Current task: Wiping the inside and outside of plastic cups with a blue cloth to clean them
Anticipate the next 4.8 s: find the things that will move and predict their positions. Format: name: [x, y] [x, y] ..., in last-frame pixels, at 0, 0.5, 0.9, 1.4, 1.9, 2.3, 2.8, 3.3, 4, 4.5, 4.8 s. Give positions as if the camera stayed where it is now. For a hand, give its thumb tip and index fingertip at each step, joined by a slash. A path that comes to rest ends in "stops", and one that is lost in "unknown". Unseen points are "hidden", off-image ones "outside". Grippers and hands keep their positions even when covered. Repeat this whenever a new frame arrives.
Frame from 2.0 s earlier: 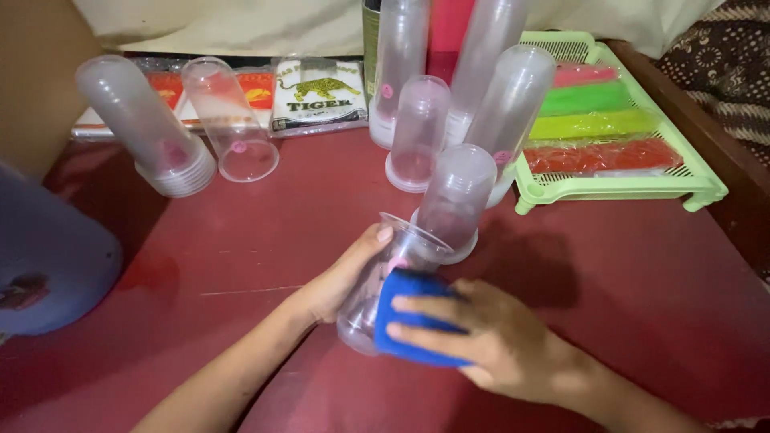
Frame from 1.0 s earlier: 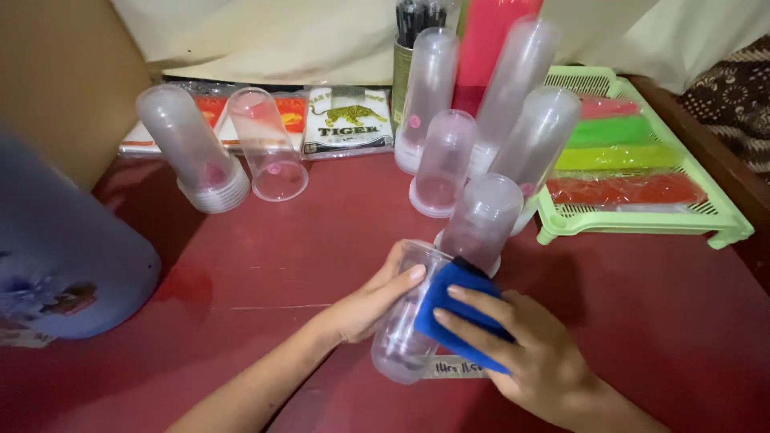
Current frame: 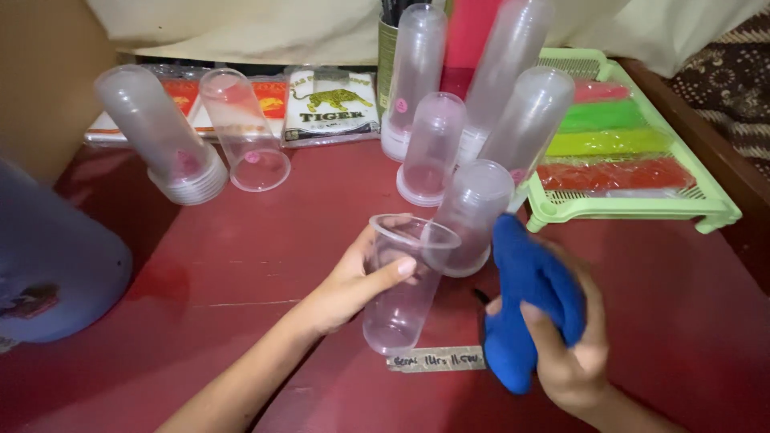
clear plastic cup with pink sticker: [404, 283] [421, 310] [428, 323] [431, 305] [413, 285] [379, 266] [387, 279] [387, 282] [374, 279] [387, 256] [385, 261]
blue cloth: [527, 303] [490, 303] [498, 307] [499, 314] [483, 279] [431, 260] [436, 261] [443, 257] [439, 262] [434, 252] [439, 250]
left hand: [410, 264]/[413, 222] [427, 279]/[437, 239] [426, 283]/[435, 243] [440, 294]/[439, 238] [406, 257]/[414, 211] [372, 239]/[387, 193] [378, 244]/[401, 207] [364, 238]/[392, 201] [344, 228]/[390, 204] [390, 246]/[368, 201] [384, 236]/[369, 205]
right hand: [525, 310]/[547, 254] [477, 337]/[495, 282] [543, 341]/[504, 265] [511, 321]/[505, 267] [489, 272]/[482, 224] [436, 252]/[419, 204] [443, 253]/[426, 204] [452, 244]/[437, 198] [444, 254]/[426, 208] [444, 251]/[431, 209] [450, 244]/[435, 199]

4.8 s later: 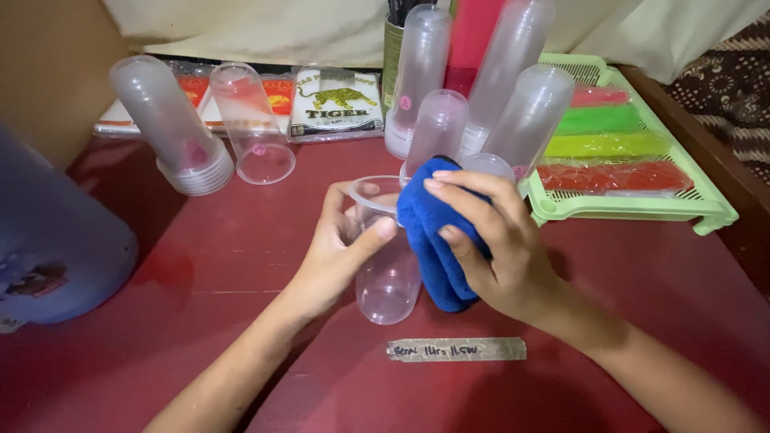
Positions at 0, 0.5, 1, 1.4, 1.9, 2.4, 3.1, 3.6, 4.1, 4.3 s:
clear plastic cup with pink sticker: [387, 250] [383, 240] [376, 257] [375, 260] [344, 223] [334, 213] [339, 211] [305, 192] stops
blue cloth: [442, 236] [433, 236] [436, 240] [439, 238] [441, 243] [388, 271] [380, 312] [377, 305] [378, 343] [382, 353]
left hand: [387, 225]/[373, 196] [385, 220]/[384, 178] [343, 192]/[385, 195] [361, 217]/[392, 196] [287, 174]/[367, 181] [279, 187]/[343, 206] [286, 177]/[364, 195] [243, 160]/[321, 173] [229, 157]/[296, 175] [227, 155]/[305, 177]
right hand: [452, 230]/[438, 187] [445, 239]/[429, 194] [447, 232]/[434, 187] [451, 231]/[438, 184] [459, 232]/[445, 186] [382, 310]/[362, 294] [375, 326]/[360, 317] [382, 336]/[353, 311] [389, 390]/[339, 330] [364, 391]/[327, 330]

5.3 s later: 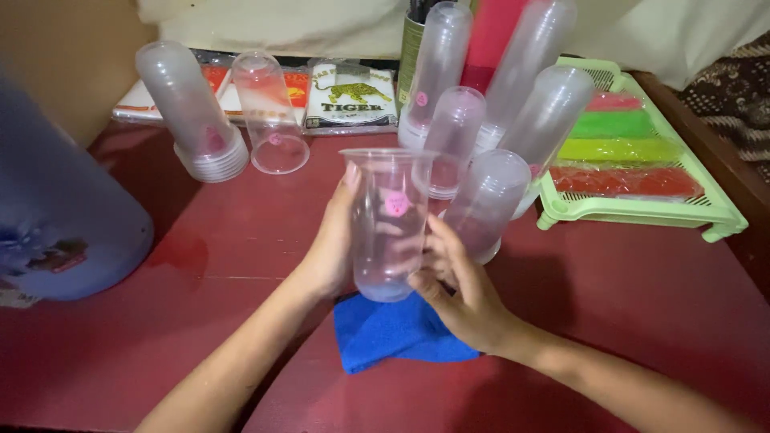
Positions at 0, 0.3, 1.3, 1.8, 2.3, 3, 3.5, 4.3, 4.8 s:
left hand: [363, 167]/[395, 174] [343, 183]/[387, 181] [315, 180]/[333, 149] [367, 193]/[371, 164] [348, 190]/[362, 163] [348, 169]/[368, 161] [347, 207]/[357, 158] [368, 188]/[389, 180] [360, 202]/[395, 182]
right hand: [409, 280]/[426, 211] [412, 284]/[421, 225] [420, 274]/[431, 213] [406, 277]/[431, 214] [435, 259]/[443, 212] [414, 272]/[438, 229] [428, 268]/[437, 214] [410, 299]/[446, 222] [409, 300]/[441, 228]

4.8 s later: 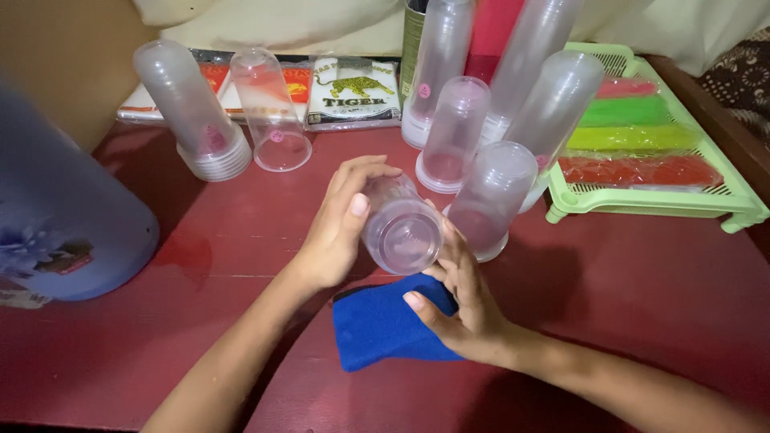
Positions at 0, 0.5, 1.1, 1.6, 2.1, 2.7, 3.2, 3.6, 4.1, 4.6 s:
clear plastic cup with pink sticker: [397, 223] [389, 227] [385, 224] [385, 226] [388, 220] [414, 214] [404, 258] [440, 249] [416, 193] [400, 207]
left hand: [358, 198]/[396, 175] [342, 194]/[390, 183] [338, 185]/[388, 185] [335, 185]/[386, 186] [339, 178]/[388, 188] [377, 182]/[365, 223] [394, 204]/[409, 173] [392, 276]/[423, 183] [379, 220]/[399, 203] [368, 203]/[372, 147]
right hand: [412, 296]/[444, 222] [402, 316]/[436, 237] [394, 353]/[438, 240] [396, 378]/[440, 240] [393, 343]/[434, 230] [413, 277]/[457, 204] [441, 279]/[461, 195] [472, 243]/[429, 242] [417, 265]/[423, 224] [409, 265]/[415, 211]

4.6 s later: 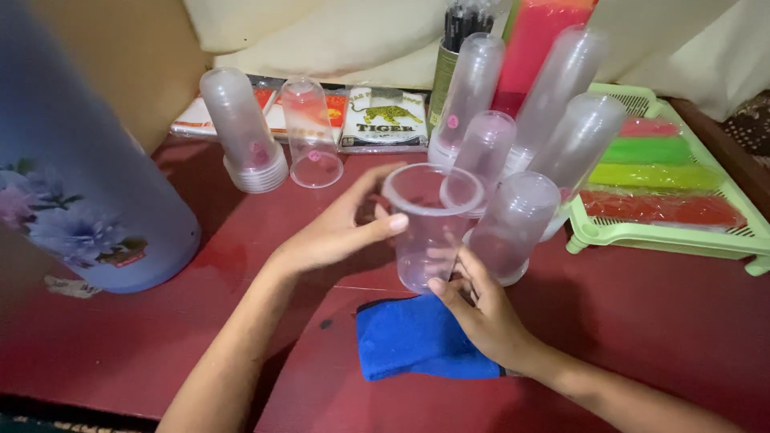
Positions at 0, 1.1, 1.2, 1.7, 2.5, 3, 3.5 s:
clear plastic cup with pink sticker: [430, 226] [397, 202] [385, 181] [219, 54] [218, 96] [228, 117] [230, 115]
left hand: [404, 219]/[409, 170] [359, 198]/[356, 148] [339, 170]/[335, 141] [246, 151]/[199, 137] [257, 167]/[230, 163] [263, 175]/[238, 171] [263, 176]/[242, 170]
right hand: [436, 281]/[442, 231] [459, 229]/[454, 189] [426, 195]/[447, 139] [195, 7]/[249, 25] [195, 75]/[192, 40] [209, 103]/[208, 67] [214, 114]/[201, 61]

